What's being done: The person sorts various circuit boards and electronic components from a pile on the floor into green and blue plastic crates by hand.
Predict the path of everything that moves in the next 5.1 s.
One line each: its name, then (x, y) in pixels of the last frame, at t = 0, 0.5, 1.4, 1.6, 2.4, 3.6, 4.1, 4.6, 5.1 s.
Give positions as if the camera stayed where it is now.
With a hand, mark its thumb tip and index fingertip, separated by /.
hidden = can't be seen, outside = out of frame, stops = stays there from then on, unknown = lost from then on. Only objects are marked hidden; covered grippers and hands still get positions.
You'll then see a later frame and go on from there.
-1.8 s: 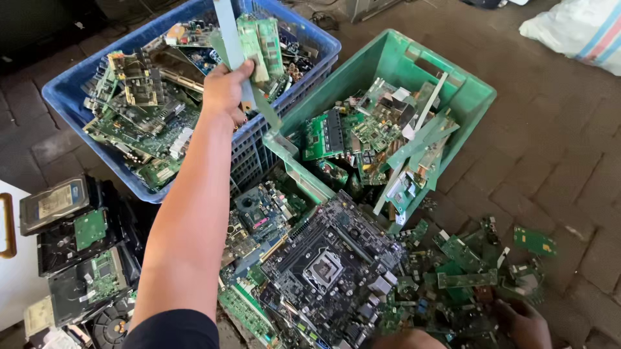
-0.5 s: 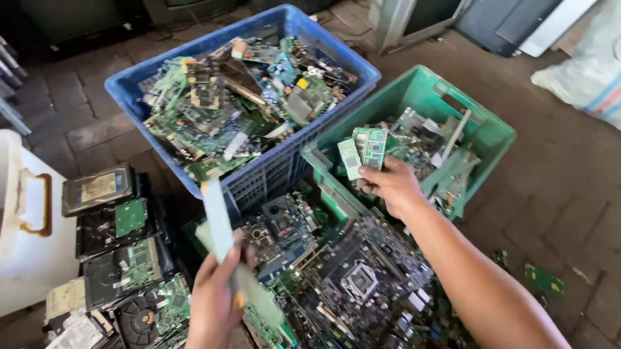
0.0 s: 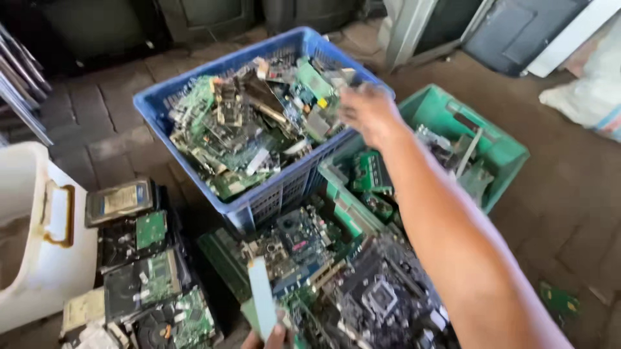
bunch of long pale and green circuit strips: (275, 249) (298, 235) (458, 197) (472, 197) stops
heap of small circuit board scraps: (512, 334) (512, 334) (512, 334) (512, 334) outside outside outside outside outside
right hand: (339, 96)/(354, 92) (355, 257)/(345, 242) (481, 189)/(485, 191) (509, 235)/(511, 232) outside outside outside outside outside

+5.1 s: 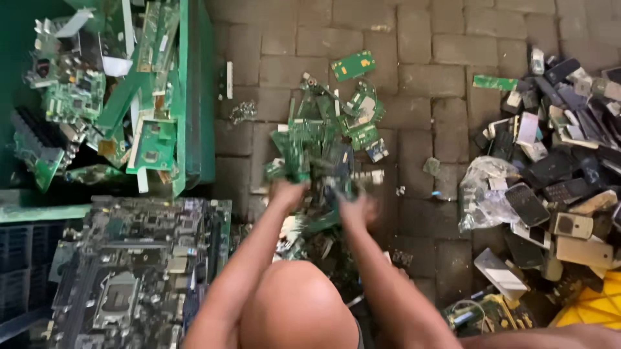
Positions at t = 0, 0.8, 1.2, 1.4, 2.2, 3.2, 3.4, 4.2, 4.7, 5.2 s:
handful of circuit boards with metal ports: hidden hidden hidden hidden (318, 184) (271, 163) (270, 163) (285, 136) (263, 97) (127, 65)
left hand: (312, 183)/(281, 184) (295, 195)/(280, 176) (277, 230)/(264, 219) (272, 242)/(262, 234) (314, 192)/(308, 181) (274, 167)/(265, 168) (269, 171)/(262, 172) (278, 165)/(265, 152) (277, 124)/(251, 118) (125, 107)/(99, 112)
right hand: (335, 195)/(359, 190) (341, 314)/(341, 304) (358, 208)/(351, 205) (317, 224)/(319, 206) (331, 174)/(333, 159) (351, 199)/(344, 175) (348, 207)/(344, 184) (323, 156)/(331, 149) (270, 106)/(277, 104) (122, 113)/(124, 96)

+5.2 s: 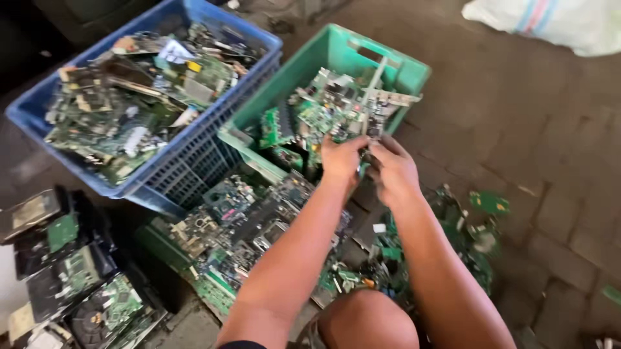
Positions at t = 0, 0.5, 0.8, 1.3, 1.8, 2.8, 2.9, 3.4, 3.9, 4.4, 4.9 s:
heap of small circuit board scraps: (427, 247) (427, 247) (427, 247) (421, 264) (418, 260) (434, 257) (427, 258) (431, 265) (431, 265) (431, 265) (408, 266)
handful of circuit boards with metal ports: (369, 118) (305, 89) (308, 104) stops
green circuit board with white connectors: hidden hidden hidden hidden hidden (411, 177) (406, 179) (402, 181) (397, 181) (394, 165) (402, 164)
flat green circuit board with white tab: hidden hidden hidden hidden hidden hidden hidden (427, 253) (463, 196) (384, 186) (403, 188)
left hand: (375, 140)/(353, 134) (305, 91)/(285, 109) (296, 106)/(272, 101) (434, 165)/(422, 152) (413, 173)/(400, 166) (413, 173)/(404, 169) (408, 172)/(399, 169) (404, 173)/(395, 170) (397, 177)/(391, 175) (406, 180)/(377, 158) (412, 177)/(391, 169)
right hand: (371, 142)/(374, 134) (326, 115)/(336, 110) (397, 159)/(402, 154) (426, 237)/(434, 228) (418, 240)/(431, 231) (414, 244)/(437, 228) (407, 261)/(425, 242) (436, 245)/(435, 243) (473, 206)/(478, 206) (413, 214)/(417, 209) (432, 227)/(432, 217)

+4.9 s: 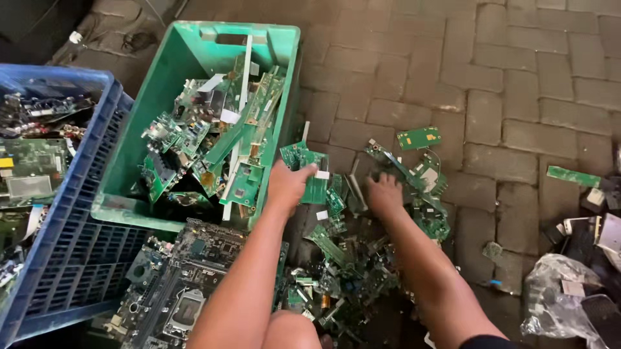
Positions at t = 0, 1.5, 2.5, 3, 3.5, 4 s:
heap of small circuit board scraps: (359, 247) (356, 251) (361, 253) (374, 247) (360, 269) (360, 269)
green circuit board with white connectors: (299, 158) (267, 152) (274, 146) (274, 144) (266, 153) (244, 156)
flat green circuit board with white tab: (310, 182) (290, 176) (293, 169) (296, 167) (288, 170) (262, 175)
square dull green circuit board: hidden (309, 157) (316, 149) (315, 146) (298, 147) (277, 160)
narrow white-edged circuit strip: hidden hidden hidden hidden (318, 125) (299, 151)
left hand: (312, 169)/(293, 166) (302, 154)/(275, 161) (309, 153)/(281, 157) (305, 154)/(282, 158) (306, 155)/(289, 158) (272, 174)/(251, 166)
right hand: (371, 192)/(368, 180) (356, 201)/(359, 181) (361, 194)/(358, 188) (414, 193)/(414, 191) (311, 155)/(327, 138) (277, 162)/(288, 148)

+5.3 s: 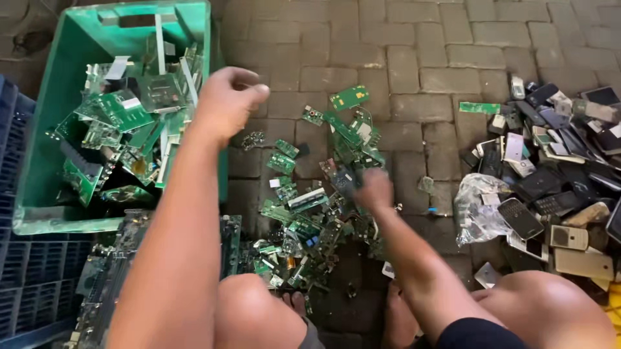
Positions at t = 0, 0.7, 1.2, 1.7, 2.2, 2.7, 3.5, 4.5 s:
small dark brown circuit board: (340, 177) (332, 169) (276, 146) (275, 136) (274, 142) (272, 128) (251, 99) (226, 91)
long green rectangular circuit board: (344, 133) (344, 133) (344, 133) (344, 133) (328, 115) (251, 86) (281, 71) (245, 96)
left hand: (268, 94)/(255, 81) (286, 170)/(276, 162) (263, 131)/(258, 125) (268, 126)/(266, 118) (269, 127)/(268, 121) (270, 106)/(272, 105) (255, 94)/(243, 92) (252, 101)/(228, 103)
right hand: (353, 192)/(364, 179) (333, 182)/(339, 169) (305, 138)/(312, 130) (336, 167)/(346, 142) (343, 139)/(345, 126) (302, 142)/(281, 109) (331, 118)/(317, 118) (347, 160)/(347, 156)

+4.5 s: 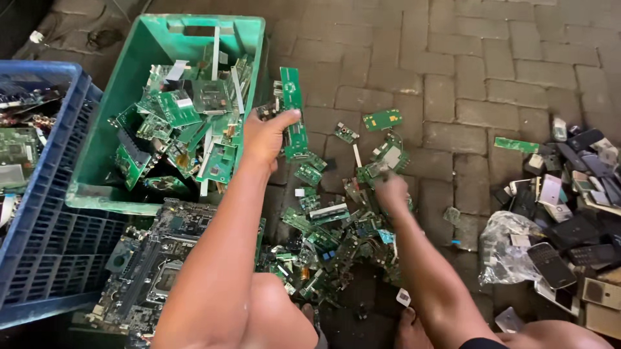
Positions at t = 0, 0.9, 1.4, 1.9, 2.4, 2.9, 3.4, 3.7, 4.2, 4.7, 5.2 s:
small dark brown circuit board: (275, 105) (277, 107) (280, 109) (315, 139) (337, 159) (312, 134) (313, 139) (313, 139) (313, 139) (318, 124) (313, 132)
long green rectangular circuit board: (293, 111) (294, 114) (295, 118) (326, 124) (348, 151) (325, 122) (342, 133) (338, 129) (344, 126) stops
left hand: (297, 117)/(274, 115) (299, 120)/(273, 119) (299, 124)/(280, 120) (329, 131)/(314, 136) (252, 121)/(258, 113) (286, 153)/(286, 150) (290, 152)/(286, 138) (308, 156)/(308, 147) (309, 142)/(305, 135) (326, 142)/(322, 134) (314, 142)/(311, 133)
right hand: (375, 182)/(376, 178) (371, 181)/(378, 170) (371, 149)/(373, 153) (325, 136)/(328, 132) (344, 156)/(353, 156) (320, 128)/(328, 133) (343, 136)/(351, 143) (341, 135)/(349, 140) (348, 138)/(352, 138) (342, 124)/(347, 131) (340, 137)/(345, 136)

